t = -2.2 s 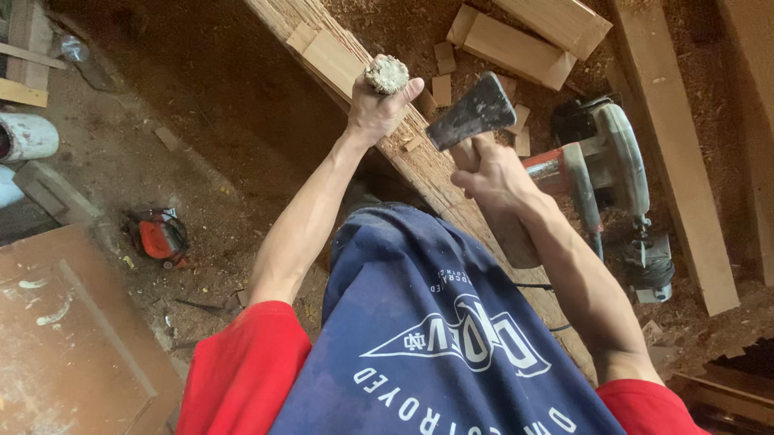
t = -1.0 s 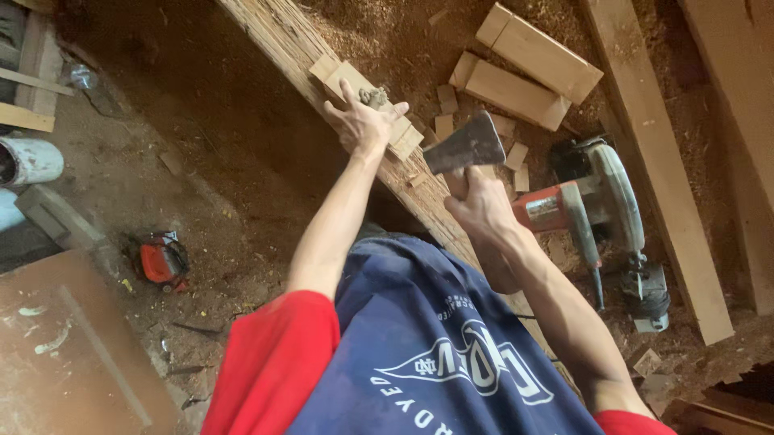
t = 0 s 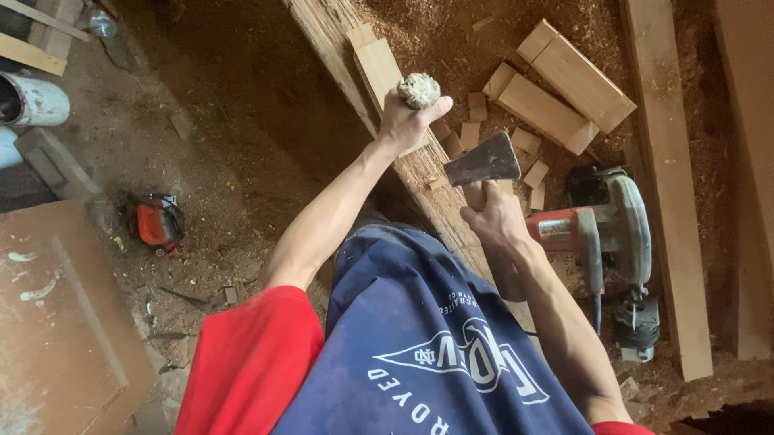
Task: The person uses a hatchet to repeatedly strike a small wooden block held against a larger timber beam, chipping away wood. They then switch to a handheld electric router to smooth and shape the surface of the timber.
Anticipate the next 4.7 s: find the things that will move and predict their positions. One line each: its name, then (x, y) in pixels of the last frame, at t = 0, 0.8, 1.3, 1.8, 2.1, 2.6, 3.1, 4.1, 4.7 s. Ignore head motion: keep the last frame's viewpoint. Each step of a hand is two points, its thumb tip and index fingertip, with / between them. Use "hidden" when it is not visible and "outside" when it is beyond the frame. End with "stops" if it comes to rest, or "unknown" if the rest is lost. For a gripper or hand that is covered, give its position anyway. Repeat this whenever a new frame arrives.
hatchet with wooden handle: (485, 175) (428, 127) (430, 143) (473, 126) (448, 121) (465, 196) (465, 196) (504, 185) (532, 95)
chisel with frayed handle: (416, 99) (390, 126) (391, 139) (401, 118) (395, 108) (385, 93) (370, 111) (441, 74) (439, 88)
left hand: (448, 100)/(437, 110) (424, 131)/(429, 129) (423, 141)/(423, 119) (423, 120)/(424, 121) (405, 104)/(414, 111) (417, 108)/(377, 74) (404, 123)/(398, 85) (472, 89)/(448, 97) (463, 105)/(465, 96)
right hand: (467, 210)/(479, 184) (433, 161)/(438, 154) (423, 167)/(417, 149) (458, 160)/(459, 167) (442, 163)/(438, 155) (466, 224)/(471, 216) (465, 225)/(472, 216) (477, 213)/(492, 200) (494, 140)/(509, 132)

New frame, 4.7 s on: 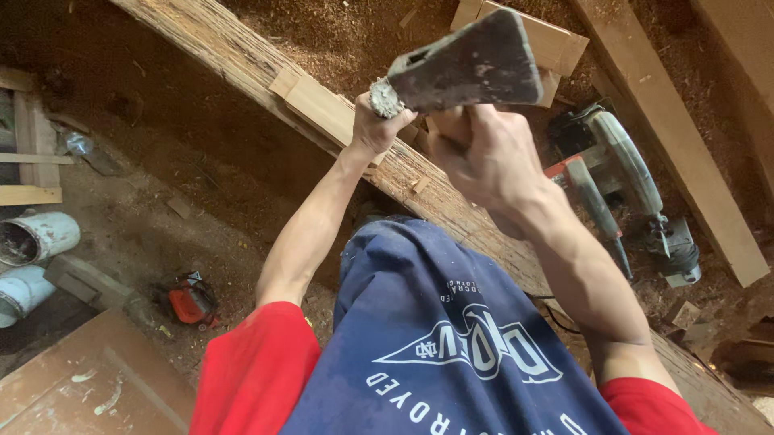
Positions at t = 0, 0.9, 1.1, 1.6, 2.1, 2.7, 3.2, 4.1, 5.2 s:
hatchet with wooden handle: (466, 91) (447, 115) (454, 167) (468, 192) (453, 187) (454, 186) (457, 182) (465, 185) (425, 148)
chisel with frayed handle: (385, 104) (344, 89) (345, 74) (341, 100) (462, 24) (468, 40) (330, 125) (378, 123) (386, 140)
short wooden block with tenons: (327, 112) (327, 112) (327, 112) (336, 100) outside outside hidden hidden hidden
short wooden block with tenons: (532, 34) (532, 34) (532, 34) (532, 34) (532, 34) (519, 36) (358, 115) (349, 136) (349, 136)
left hand: (413, 111)/(412, 102) (372, 80)/(367, 87) (365, 77)/(336, 72) (363, 104)/(305, 82) (465, 43)/outside (488, 62)/(495, 32) (342, 137)/(366, 117) (411, 126)/(394, 131) (405, 139)/(414, 136)
right hand: (446, 144)/(457, 132) (433, 148)/(450, 130) (452, 197)/(455, 183) (458, 220)/(459, 206) (459, 213)/(463, 213) (458, 213)/(462, 212) (464, 211)/(468, 205) (461, 222)/(457, 204) (440, 181)/(446, 183)

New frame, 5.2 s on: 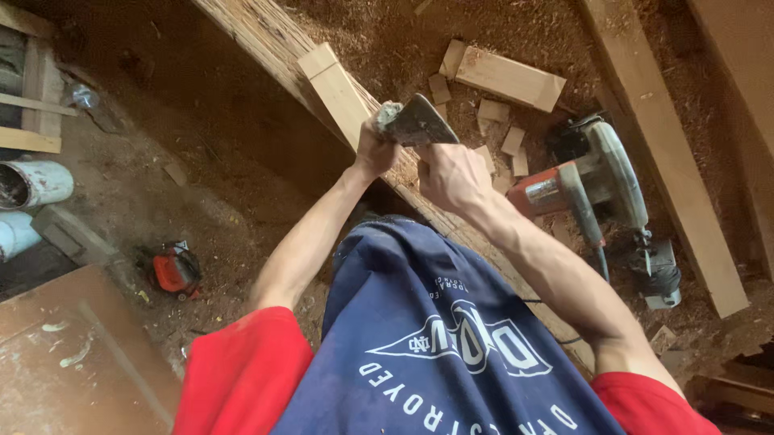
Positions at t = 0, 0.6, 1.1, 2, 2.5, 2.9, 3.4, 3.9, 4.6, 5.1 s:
hatchet with wooden handle: (421, 130) (417, 137) (471, 158) (457, 163) (446, 135) (448, 130) (440, 127) (433, 123) (414, 130) (413, 126)
chisel with frayed handle: (386, 121) (383, 133) (346, 96) (348, 135) (363, 122) (373, 124) (380, 122) (375, 130) (378, 137) (377, 129)
left hand: (405, 123)/(414, 121) (401, 134)/(409, 122) (373, 106)/(356, 95) (367, 140)/(355, 130) (395, 113)/(385, 103) (392, 119)/(391, 105) (404, 123)/(398, 106) (411, 134)/(396, 114) (411, 143)/(402, 121) (408, 133)/(404, 118)
right hand: (432, 166)/(438, 168) (424, 165)/(427, 161) (463, 189)/(473, 174) (447, 194)/(455, 176) (435, 170)/(441, 156) (437, 169)/(443, 159) (431, 169)/(433, 155) (429, 166)/(435, 153) (422, 163)/(424, 166) (421, 160)/(422, 159)

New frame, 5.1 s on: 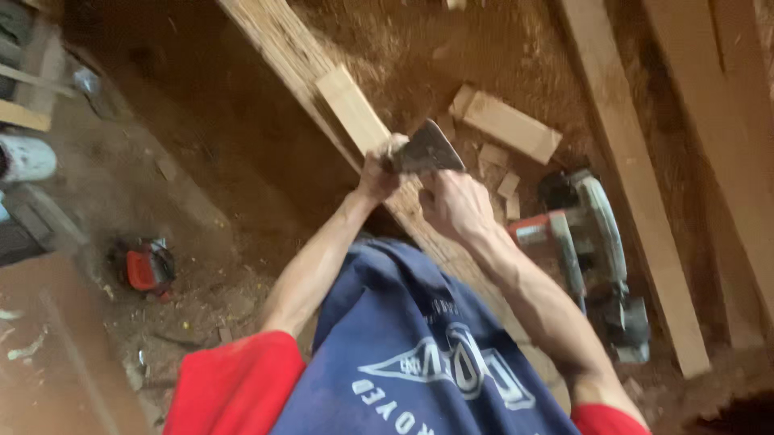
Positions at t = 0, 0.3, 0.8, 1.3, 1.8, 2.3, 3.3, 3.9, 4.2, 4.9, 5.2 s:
hatchet with wooden handle: (428, 156) (424, 170) (451, 210) (461, 215) (453, 212) (455, 204) stops
chisel with frayed handle: (389, 152) (392, 155) (350, 122) (339, 152) (342, 152) (438, 202) (442, 191) (445, 190) (441, 182) (474, 156) (446, 190)
short wooden block with tenons: (357, 116) (357, 116) (365, 118) (354, 141) (358, 138) (362, 144) (360, 144) (359, 145) (361, 145) (351, 136) (339, 112)
left hand: (418, 160)/(417, 146) (411, 161)/(409, 149) (375, 121)/(351, 119) (360, 158)/(368, 126) (361, 155)/(385, 127) (437, 204)/(440, 201) (360, 163)/(375, 130) (359, 160)/(370, 129) (365, 171)/(374, 134) (365, 151)/(381, 140) (346, 132)/(380, 128)
right hand: (430, 188)/(431, 187) (426, 199)/(427, 203) (452, 237)/(460, 232) (441, 237)/(442, 217) (438, 239)/(459, 238) (450, 197)/(426, 203) (448, 228)/(453, 196) (456, 219)/(456, 188) (459, 215)/(450, 194) (472, 177)/(482, 159) (450, 215)/(455, 197)

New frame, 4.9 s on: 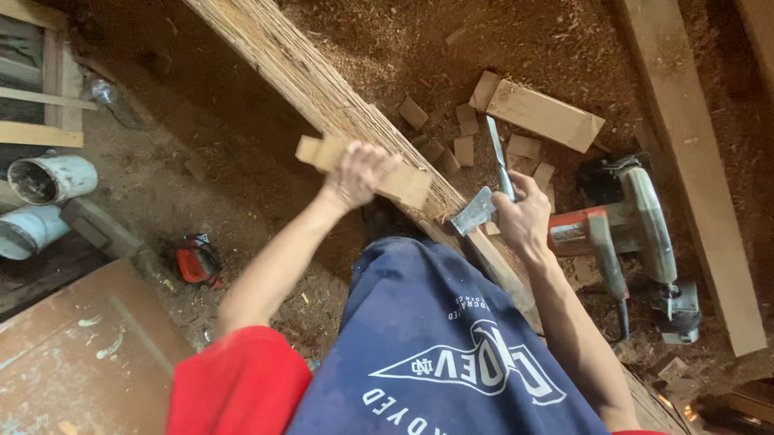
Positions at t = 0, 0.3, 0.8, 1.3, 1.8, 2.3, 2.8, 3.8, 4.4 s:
hatchet with wooden handle: (474, 217) (474, 217) (478, 217) (481, 216) (499, 208) (544, 179) (469, 175) (471, 222) (476, 221)
chisel with frayed handle: (502, 169) (472, 204) (448, 221) (385, 135) (417, 146) (417, 156) (401, 153) (374, 178) (360, 180)
short wooden block with tenons: (364, 170) (350, 138) (363, 169) stops
left hand: (383, 164)/(399, 152) (362, 142)/(397, 134) (417, 203)/(441, 175) (419, 136)/(400, 125) (447, 159)/(426, 159) (439, 171)/(428, 164) (426, 159)/(424, 144) (391, 171)/(377, 175) (380, 168)/(360, 168)
right hand: (500, 195)/(511, 169) (478, 233)/(483, 209) (453, 206)/(438, 204) (475, 255)/(490, 224) (484, 251)/(489, 229) (502, 219)/(527, 186) (466, 211)/(471, 190) (477, 249)/(476, 244) (473, 243)/(476, 233)

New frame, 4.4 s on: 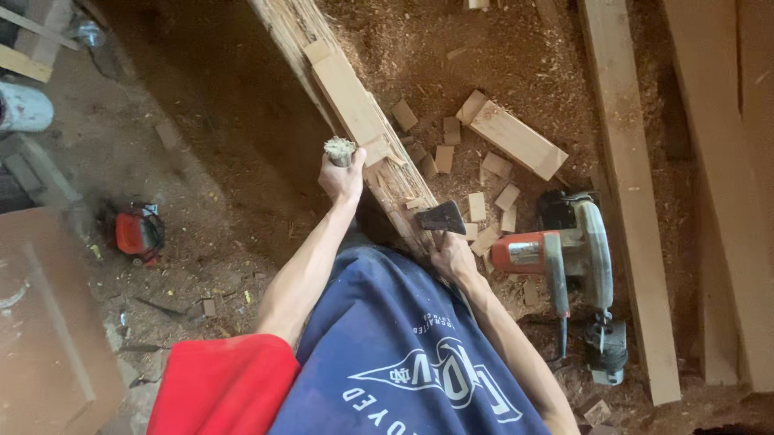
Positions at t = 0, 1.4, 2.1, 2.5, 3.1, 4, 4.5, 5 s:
hatchet with wooden handle: (440, 225) (451, 177) (438, 182) (433, 179) (425, 154) (426, 168) (424, 165) (412, 149)
chisel with frayed handle: (340, 157) (360, 128) (317, 105) (334, 100) (348, 109) (342, 100) (336, 102) (333, 97)
short wooden block with tenons: (347, 101) (344, 96) (324, 78) stops
left hand: (362, 149)/(342, 146) (390, 134)/(363, 117) (336, 99)/(329, 90) (364, 98)/(348, 102) (367, 116)/(363, 109) (367, 104)/(348, 64) (376, 110)/(339, 64) (367, 100)/(356, 81)
right hand: (434, 244)/(438, 236) (423, 212)/(436, 188) (412, 214)/(424, 194) (407, 212)/(419, 192) (396, 193)/(409, 163) (398, 204)/(413, 183) (398, 203)/(410, 180) (386, 191)/(399, 171)

